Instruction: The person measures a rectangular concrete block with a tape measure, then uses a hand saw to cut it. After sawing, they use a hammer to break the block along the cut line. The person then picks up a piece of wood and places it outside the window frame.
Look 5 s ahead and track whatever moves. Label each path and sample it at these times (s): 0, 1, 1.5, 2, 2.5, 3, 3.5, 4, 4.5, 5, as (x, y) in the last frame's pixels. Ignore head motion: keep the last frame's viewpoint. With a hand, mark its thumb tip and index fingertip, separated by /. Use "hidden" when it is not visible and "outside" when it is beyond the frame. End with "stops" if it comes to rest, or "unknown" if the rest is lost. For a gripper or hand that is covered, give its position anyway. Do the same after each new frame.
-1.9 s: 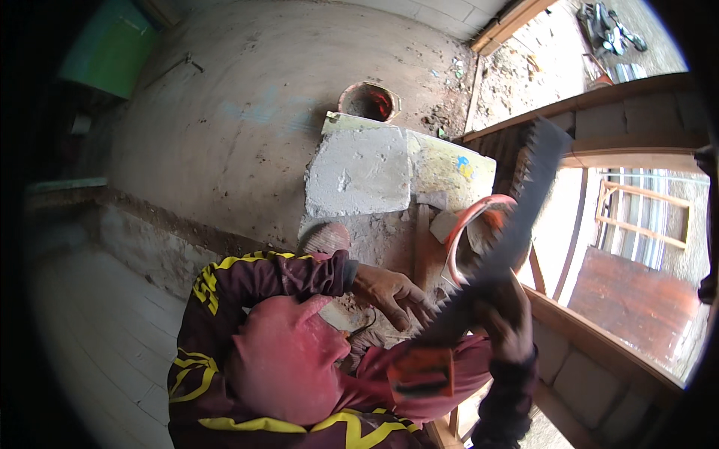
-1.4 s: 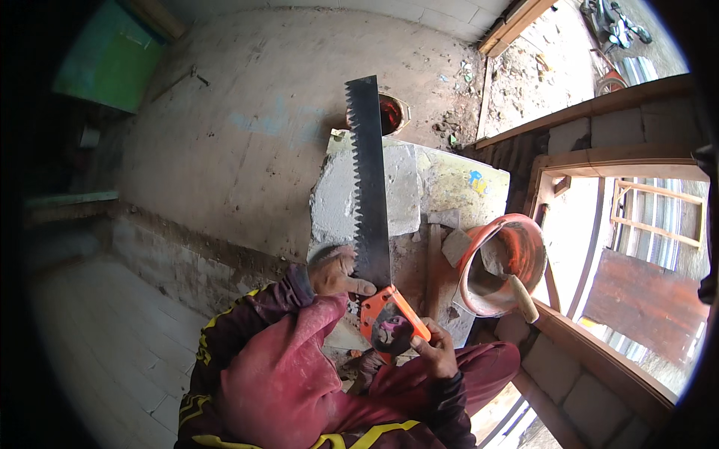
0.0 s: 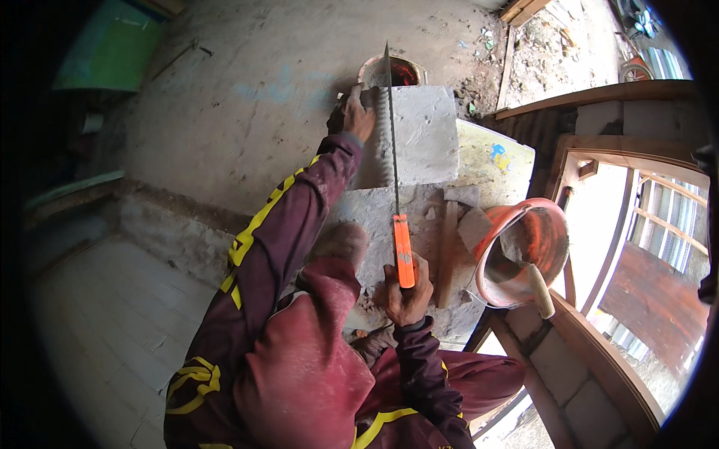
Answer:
hand saw with orange handle: (397, 191) (397, 194) (397, 177) (396, 156) (394, 149) (393, 139) (400, 206) (401, 205) (402, 219) (402, 226)
left hand: (370, 102)/(361, 84) (359, 96)/(356, 91) (360, 98)/(356, 88) (361, 98)/(359, 89) (360, 99)/(355, 85) (362, 97)/(359, 90) (368, 123)/(363, 89) stops
right hand: (387, 268)/(406, 252) (388, 267)/(401, 259) (392, 257)/(404, 254) (393, 237)/(404, 233) (391, 227)/(405, 223) (392, 208)/(425, 183) (402, 292)/(423, 258) (403, 293)/(421, 255) (404, 302)/(425, 264) (404, 316)/(426, 272)

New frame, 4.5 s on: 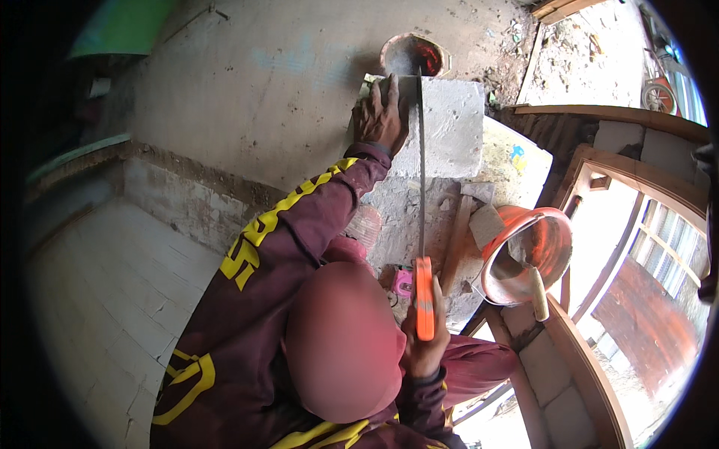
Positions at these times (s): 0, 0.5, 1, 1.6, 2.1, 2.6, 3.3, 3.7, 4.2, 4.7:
hand saw with orange handle: (422, 213) (421, 220) (425, 218) (424, 154) (424, 151) (422, 149) (422, 204) (419, 176) (422, 195) (420, 207)
left hand: (391, 108)/(391, 76) (393, 108)/(392, 76) (401, 103)/(392, 75) stops
right hand: (415, 292)/(440, 260) (413, 305)/(440, 268) (423, 301)/(444, 264) (421, 238)/(436, 207) (423, 236)/(436, 205) (416, 237)/(431, 206) (413, 268)/(428, 236) (413, 260)/(429, 230) (414, 279)/(431, 245) (412, 286)/(428, 257)

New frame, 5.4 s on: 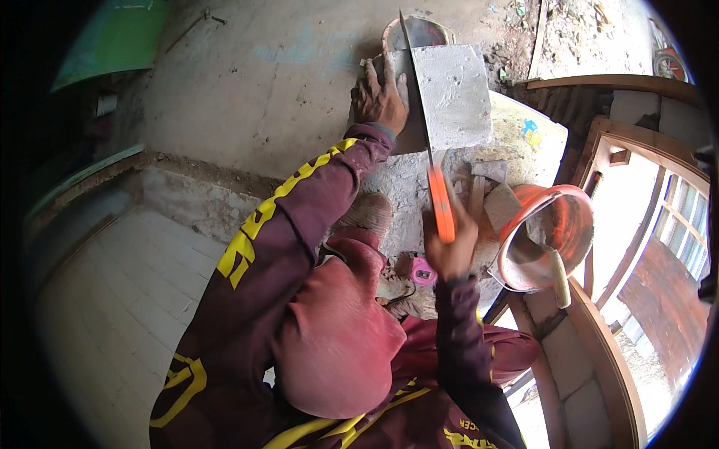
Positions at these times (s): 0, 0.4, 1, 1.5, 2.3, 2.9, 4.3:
hand saw with orange handle: (428, 140) (436, 200) (428, 131) (433, 150) (435, 180) (429, 149) (425, 129)
right hand: (429, 231)/(443, 202) (435, 291)/(454, 259) (432, 218)/(447, 189) (433, 229)/(452, 204) (445, 257)/(456, 227) (432, 232)/(447, 199) (422, 220)/(440, 184)

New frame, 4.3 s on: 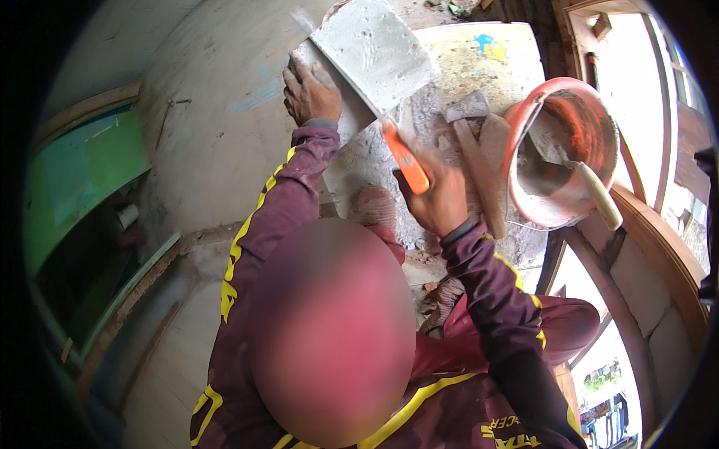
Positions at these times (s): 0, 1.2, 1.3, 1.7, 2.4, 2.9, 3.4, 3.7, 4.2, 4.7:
hand saw with orange handle: (371, 107) (409, 152) (385, 121) (397, 138) (413, 165) (405, 148) (386, 102) (420, 166) (417, 153) (397, 121)
light grey concrete block: (359, 65) (363, 70) (361, 67) (391, 75) (404, 78) (399, 77) (387, 58) (391, 60) (391, 51) (389, 49)
left hand: (318, 64)/(292, 53) (319, 61)/(292, 51) (318, 60)/(292, 51) (335, 51)/(311, 37) (335, 49)/(310, 36) (337, 52)/(315, 36) (342, 54)/(317, 38) (343, 56)/(320, 40) (348, 48)/(323, 33) (349, 51)/(326, 36)
right hand: (418, 195)/(413, 151) (444, 229)/(441, 194) (421, 209)/(422, 168) (406, 209)/(416, 183) (424, 224)/(433, 196) (416, 212)/(423, 194) (413, 189)/(418, 173) (433, 242)/(438, 222) (430, 233)/(436, 221) (424, 207)/(427, 195)

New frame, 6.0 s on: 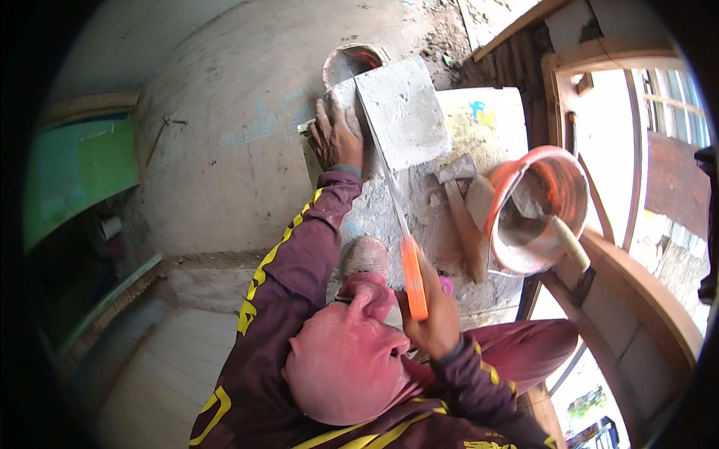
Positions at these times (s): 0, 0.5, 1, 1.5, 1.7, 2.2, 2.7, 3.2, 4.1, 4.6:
hand saw with orange handle: (395, 202) (393, 180) (376, 139) (385, 175) (388, 185) (408, 235) (416, 249) (388, 193) (394, 198) (434, 283)
light grey concrete block: (390, 114) (388, 113) (382, 113) (384, 121) (390, 130) (384, 119) (389, 129) (397, 138) (406, 144) (408, 138)
left hand: (349, 112)/(331, 94) (348, 110)/(328, 95) (335, 75)/(325, 100) (355, 125)/(314, 99) (352, 132)/(320, 113) (322, 108)/(317, 109) (327, 123)/(322, 122) (356, 131)/(331, 135) (405, 159)/(365, 128) (411, 155)/(366, 108)
right hand: (400, 282)/(415, 235) (393, 248)/(407, 203) (379, 205)/(387, 173) (406, 270)/(419, 225) (413, 287)/(424, 247) (428, 334)/(436, 296) (427, 332)/(438, 290) (413, 271)/(411, 245) (415, 273)/(413, 252) (448, 353)/(456, 308)

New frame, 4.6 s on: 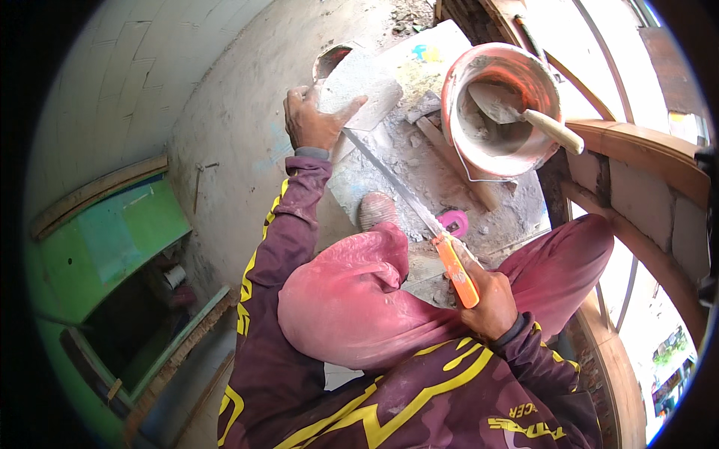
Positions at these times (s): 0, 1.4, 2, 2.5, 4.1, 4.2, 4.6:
hand saw with orange handle: (410, 202) (365, 142) (371, 139) (374, 139) (443, 194) stops
light grey concrete block: (357, 95) (350, 97) (342, 93) (335, 92) (345, 93) stops
left hand: (363, 107)/(318, 88) (350, 87)/(308, 74) (336, 76)/(296, 69) (322, 65)/(297, 67) (326, 68)/(301, 86) (329, 70)/(300, 86) (338, 75)/(303, 84)
right hand: (450, 275)/(441, 223) (398, 189)/(393, 174) (412, 198)/(407, 181) (421, 196)/(416, 180) (388, 193)/(391, 144) (365, 176)/(370, 126) (337, 164)/(350, 133)

